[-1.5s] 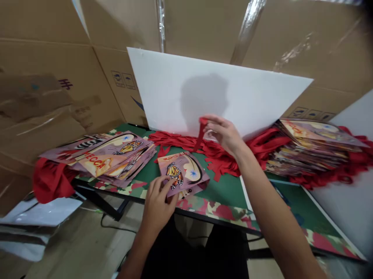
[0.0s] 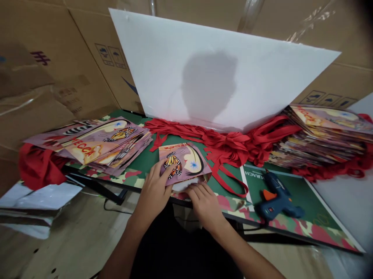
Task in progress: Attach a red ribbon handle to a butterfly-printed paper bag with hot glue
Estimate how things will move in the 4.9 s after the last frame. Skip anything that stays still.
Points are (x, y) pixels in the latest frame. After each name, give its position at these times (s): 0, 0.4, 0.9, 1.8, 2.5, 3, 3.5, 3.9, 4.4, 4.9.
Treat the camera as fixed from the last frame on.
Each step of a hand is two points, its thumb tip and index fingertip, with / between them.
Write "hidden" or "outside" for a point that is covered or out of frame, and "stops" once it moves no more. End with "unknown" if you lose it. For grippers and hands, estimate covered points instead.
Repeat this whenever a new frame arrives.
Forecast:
butterfly-printed paper bag: (184, 165) (183, 167) (182, 166) (192, 178) (186, 179) (179, 177) (174, 178) (173, 174) (176, 177) (172, 176)
red ribbon handle: (227, 182) (227, 182) (227, 182) (227, 181) (197, 225) (201, 218) (196, 223) (207, 229) (202, 228) (205, 235)
left hand: (167, 181)/(177, 165) (161, 182)/(174, 165) (169, 203)/(180, 195) (185, 202)/(182, 183) (193, 206)/(185, 186) (193, 209)/(184, 192) (194, 208)/(184, 197) (194, 210)/(189, 203) (196, 215)/(190, 201) (195, 211)/(188, 200)
right hand: (191, 194)/(183, 193) (194, 208)/(183, 198) (203, 204)/(191, 197) (226, 170)/(225, 165) (201, 196)/(196, 203) (199, 209)/(195, 213) (196, 203)/(191, 209) (197, 203)/(192, 215) (197, 204)/(194, 214) (195, 202)/(194, 210)

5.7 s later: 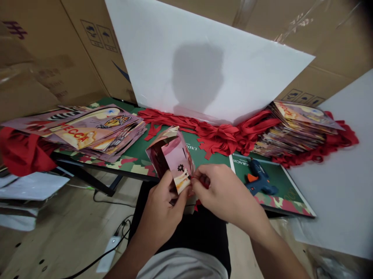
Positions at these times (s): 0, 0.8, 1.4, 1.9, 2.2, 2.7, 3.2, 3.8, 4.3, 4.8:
butterfly-printed paper bag: (171, 158) (169, 158) (169, 158) (169, 159) (167, 155) (160, 151) (178, 166) (170, 169) (169, 165) (179, 166)
red ribbon handle: (199, 199) (198, 194) (193, 191) (202, 177) (196, 178) (221, 188) (205, 208) (197, 205) (197, 206) (201, 207)
left hand: (189, 185)/(186, 179) (191, 186)/(185, 181) (191, 185)/(184, 173) (186, 182)/(179, 175) (176, 175)/(167, 164) (156, 169)/(144, 145) (184, 179)/(166, 157) (190, 197)/(174, 171) (184, 196)/(171, 170) (188, 199)/(187, 172)
right hand: (198, 183)/(198, 191) (191, 184)/(191, 189) (186, 183)/(190, 180) (190, 177)/(190, 181) (201, 180)/(210, 187) (284, 199)/(288, 211) (215, 163)/(211, 168) (195, 171)/(189, 176) (194, 170)/(191, 180) (191, 177)/(201, 171)

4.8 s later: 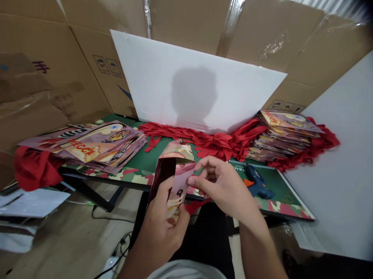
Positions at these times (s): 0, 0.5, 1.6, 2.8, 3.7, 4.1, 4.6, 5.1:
butterfly-printed paper bag: (175, 172) (178, 172) (182, 157) (192, 145) (192, 143) (193, 140) stops
red ribbon handle: (194, 206) (191, 206) (186, 194) (184, 180) (187, 171) (189, 177) (191, 190) (193, 185)
left hand: (184, 202)/(182, 177) (180, 196)/(187, 167) (183, 173)/(194, 157) (188, 156)/(199, 149) (190, 155)/(198, 146) (185, 155)/(197, 143) (184, 154)/(197, 142) (183, 153)/(197, 140)
right hand: (184, 180)/(194, 176) (189, 181)/(197, 180) (194, 162)/(209, 166) (184, 182)/(185, 184) (185, 174)/(190, 169) (189, 178)/(190, 174) (191, 189)/(200, 191) (190, 187)/(196, 189)

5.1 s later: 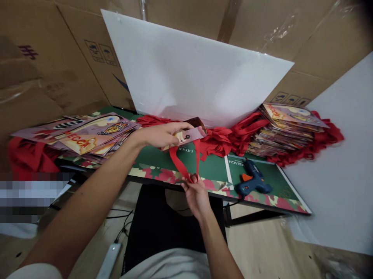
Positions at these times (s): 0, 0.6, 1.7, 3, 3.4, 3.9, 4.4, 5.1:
butterfly-printed paper bag: (190, 132) (191, 134) (191, 134) (182, 144) stops
red ribbon handle: (191, 178) (186, 162) (187, 169) (187, 189) (190, 190) (182, 195) stops
left hand: (180, 146)/(195, 133) (184, 147)/(197, 132) (185, 148)/(199, 135) (184, 166)/(193, 161) (177, 179)/(180, 173) (173, 181)/(176, 172) (170, 181)/(176, 171) (171, 175)/(177, 162)
right hand: (187, 181)/(194, 182) (188, 177)/(193, 166) (201, 175)/(202, 165) (195, 167)/(191, 156) (196, 167)/(189, 163) (193, 170)/(187, 160) stops

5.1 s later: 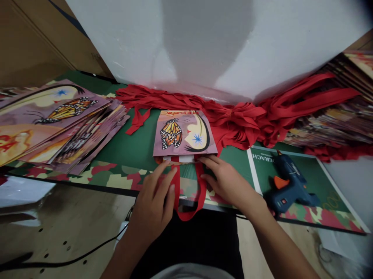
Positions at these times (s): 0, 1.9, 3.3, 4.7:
long translucent glue stick: hidden (287, 152) outside (364, 277)
left hand: (171, 186)/(179, 167) (180, 176)/(184, 167) stops
right hand: (204, 173)/(194, 159) (296, 158)/(300, 155) outside outside/(350, 263)

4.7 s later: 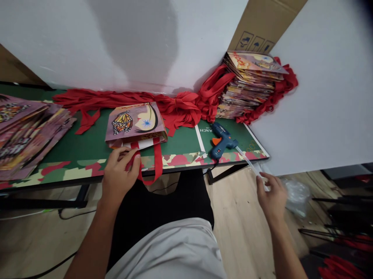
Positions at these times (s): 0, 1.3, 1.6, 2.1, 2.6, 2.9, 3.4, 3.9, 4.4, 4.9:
blue hot glue gun: (223, 141) (231, 151) (239, 154) (208, 145) (172, 146) (166, 148) (182, 146) (197, 154) (190, 155) (191, 153)
long translucent glue stick: (261, 177) (304, 154) (321, 165) (272, 124) (219, 134) (210, 138) (220, 136) (228, 149) (230, 148) (221, 147)
left hand: (138, 156)/(139, 150) (138, 157)/(140, 149) (138, 157)/(139, 150) (137, 158)/(141, 150) (135, 159)/(139, 151) (136, 160)/(138, 153) (134, 153)/(127, 144) (133, 152)/(124, 142) stops
right hand: (258, 176)/(258, 175) (225, 169)/(233, 163) (233, 176)/(238, 170) (205, 168)/(211, 165) (166, 167)/(174, 166) (159, 164)/(166, 164) (173, 162)/(179, 160) (186, 170)/(187, 165) (183, 170)/(185, 169) (182, 170)/(182, 165)

